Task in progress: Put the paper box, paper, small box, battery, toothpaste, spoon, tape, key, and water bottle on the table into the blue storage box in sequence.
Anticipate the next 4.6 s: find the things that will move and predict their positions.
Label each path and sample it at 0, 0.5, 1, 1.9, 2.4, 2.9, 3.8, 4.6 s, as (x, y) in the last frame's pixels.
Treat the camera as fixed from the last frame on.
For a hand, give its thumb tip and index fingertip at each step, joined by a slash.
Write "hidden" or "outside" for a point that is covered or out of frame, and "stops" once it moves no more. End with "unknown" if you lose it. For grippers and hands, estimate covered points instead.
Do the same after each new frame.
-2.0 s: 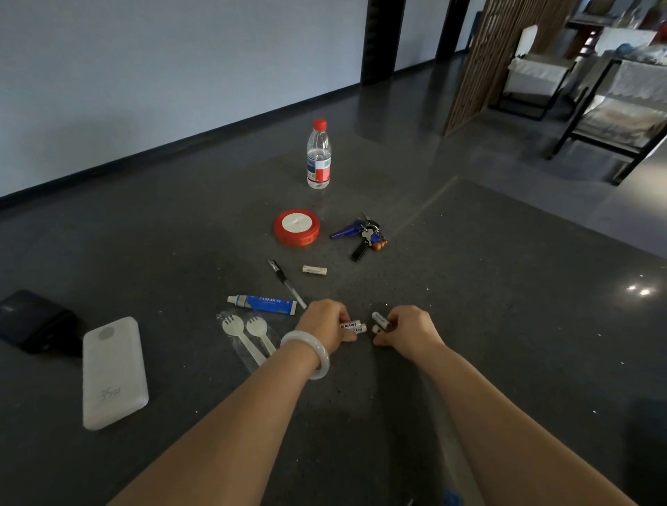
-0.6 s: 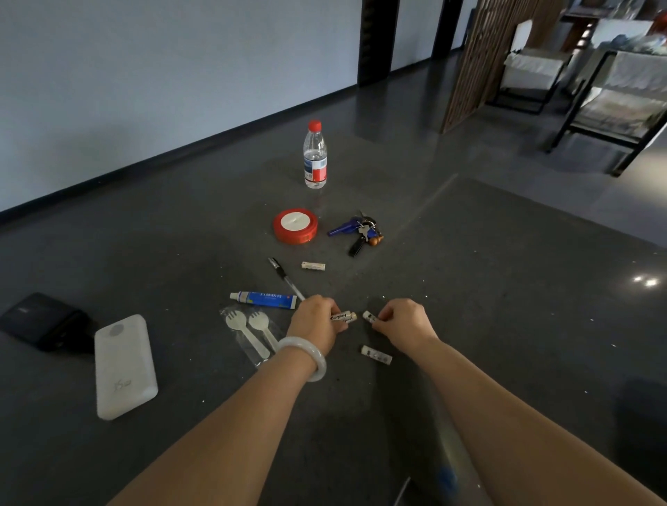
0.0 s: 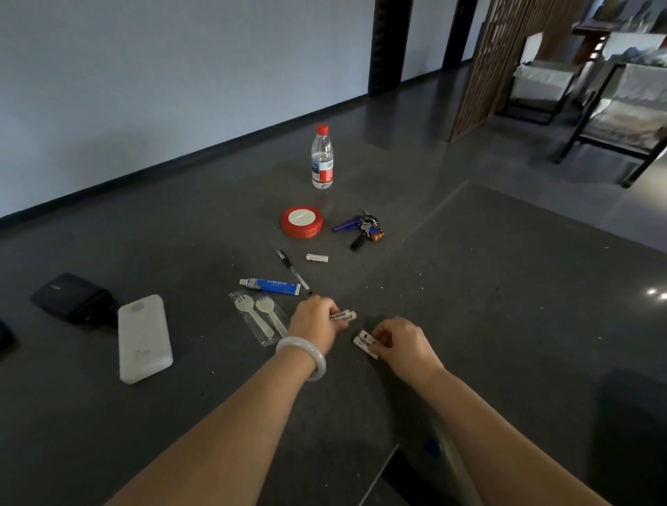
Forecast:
pair of white batteries: (343, 316) (341, 319) (453, 311) outside outside outside outside outside
white battery: (367, 338) (370, 338) (512, 318) outside outside outside hidden hidden
white battery: (365, 347) (363, 342) (497, 318) outside outside outside hidden hidden
left hand: (346, 320)/(338, 317) (342, 324)/(336, 321) (456, 319)/(453, 319) outside outside outside outside outside
right hand: (370, 344)/(372, 337) (368, 345)/(372, 345) (501, 329)/(509, 345) outside outside outside outside outside

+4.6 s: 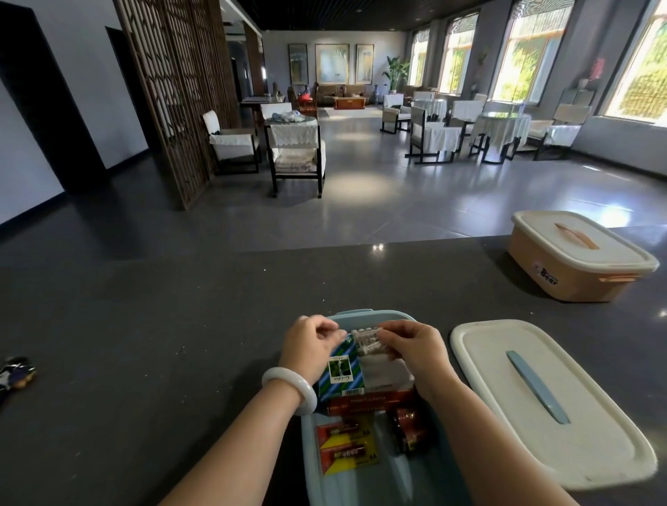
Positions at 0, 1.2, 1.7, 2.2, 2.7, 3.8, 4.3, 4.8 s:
pair of white batteries: (372, 346) (375, 360) (372, 359) stops
left hand: (344, 331)/(338, 327) (313, 343)/(305, 348) (313, 343)/(304, 349) (313, 344)/(305, 349) (225, 380)/(224, 391) outside outside outside
right hand: (377, 334)/(377, 331) (381, 363)/(385, 347) (372, 367)/(385, 351) (385, 354)/(391, 343) (273, 345)/(278, 336) outside outside outside

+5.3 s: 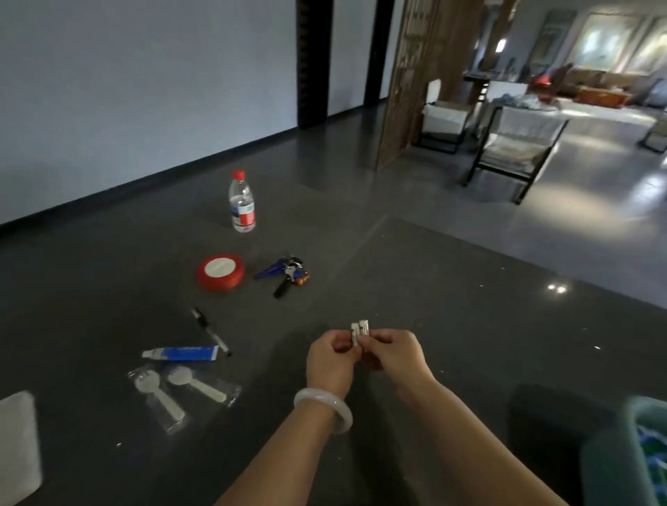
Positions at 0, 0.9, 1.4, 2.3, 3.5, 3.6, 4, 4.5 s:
white battery: (364, 329) outside outside outside outside outside outside outside
white battery: (355, 333) outside outside outside outside outside outside outside
left hand: (359, 350)/(360, 337) (656, 446)/(632, 414) (641, 439)/(614, 400) (641, 441)/(613, 397) (639, 437)/(611, 396) stops
right hand: (359, 338)/(354, 345) outside outside outside outside outside outside outside

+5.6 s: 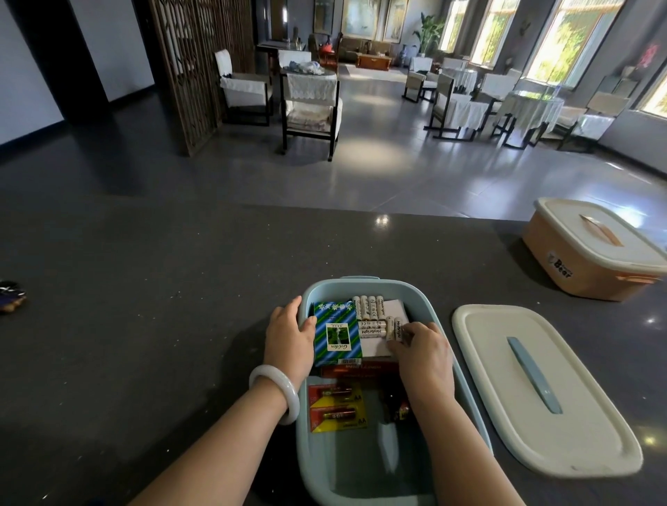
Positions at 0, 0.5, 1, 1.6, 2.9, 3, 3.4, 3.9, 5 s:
left hand: (308, 311)/(296, 290) (312, 312)/(299, 292) (240, 331)/(233, 326) outside outside outside outside outside outside
right hand: (392, 335)/(403, 325) (388, 333)/(398, 320) (297, 310)/(295, 300) outside outside outside outside outside outside

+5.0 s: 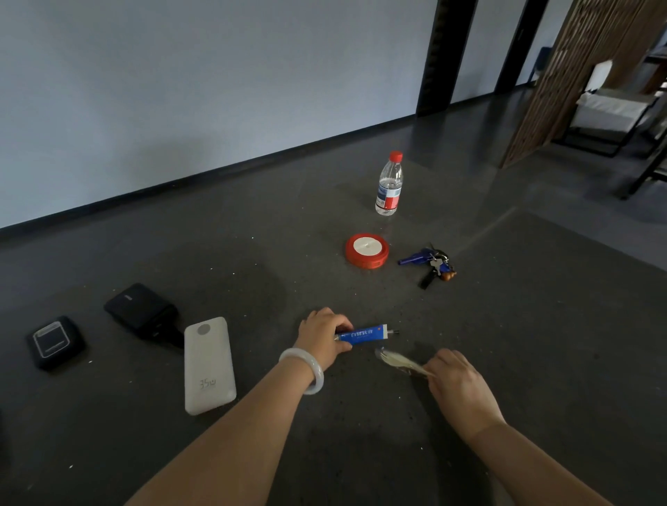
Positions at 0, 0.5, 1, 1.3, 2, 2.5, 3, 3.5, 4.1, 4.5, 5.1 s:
wrapped white plastic spork: (401, 362) (412, 367) (421, 369) (424, 371) (470, 394) outside outside outside outside outside outside
wrapped white plastic spork: (403, 361) (414, 366) (423, 368) (426, 370) (473, 393) outside outside outside outside outside outside
blue toothpaste tube: (362, 335) (360, 339) (365, 345) (370, 347) (412, 351) (624, 425) outside outside outside outside outside
black and clear pen: (365, 333) (363, 336) (369, 341) (374, 344) (410, 351) (635, 430) outside outside outside outside outside
left hand: (351, 343)/(352, 324) (344, 340)/(345, 333) (353, 361)/(350, 339) (355, 355)/(354, 341) (396, 366)/(397, 351) (597, 439)/(606, 423) outside outside outside outside outside
right hand: (423, 371)/(414, 366) (438, 376)/(430, 373) (443, 379)/(436, 375) (447, 380)/(439, 376) (493, 403)/(485, 406) outside outside outside outside outside outside

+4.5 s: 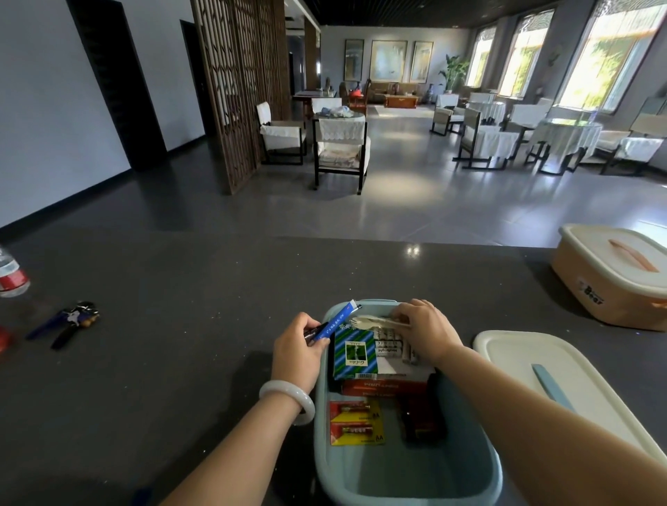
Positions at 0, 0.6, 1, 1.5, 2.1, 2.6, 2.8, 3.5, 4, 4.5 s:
blue toothpaste tube: (337, 320) (337, 321) (353, 311) (370, 331) (377, 337) (372, 340) (371, 341) (371, 339) stops
black and clear pen: (330, 323) (330, 324) (346, 312) (359, 329) stops
left hand: (326, 338)/(322, 331) (327, 338)/(323, 331) (341, 326)/(336, 317) (361, 338)/(358, 323) (332, 350)/(324, 356) (332, 350)/(325, 358) stops
right hand: (390, 320)/(390, 316) (393, 325)/(393, 315) (374, 326)/(377, 287) (391, 331)/(389, 326) (399, 336)/(403, 341) (401, 342)/(395, 339) (404, 343)/(397, 341) (397, 344)/(394, 332) (389, 353)/(394, 334) (359, 385)/(376, 325)

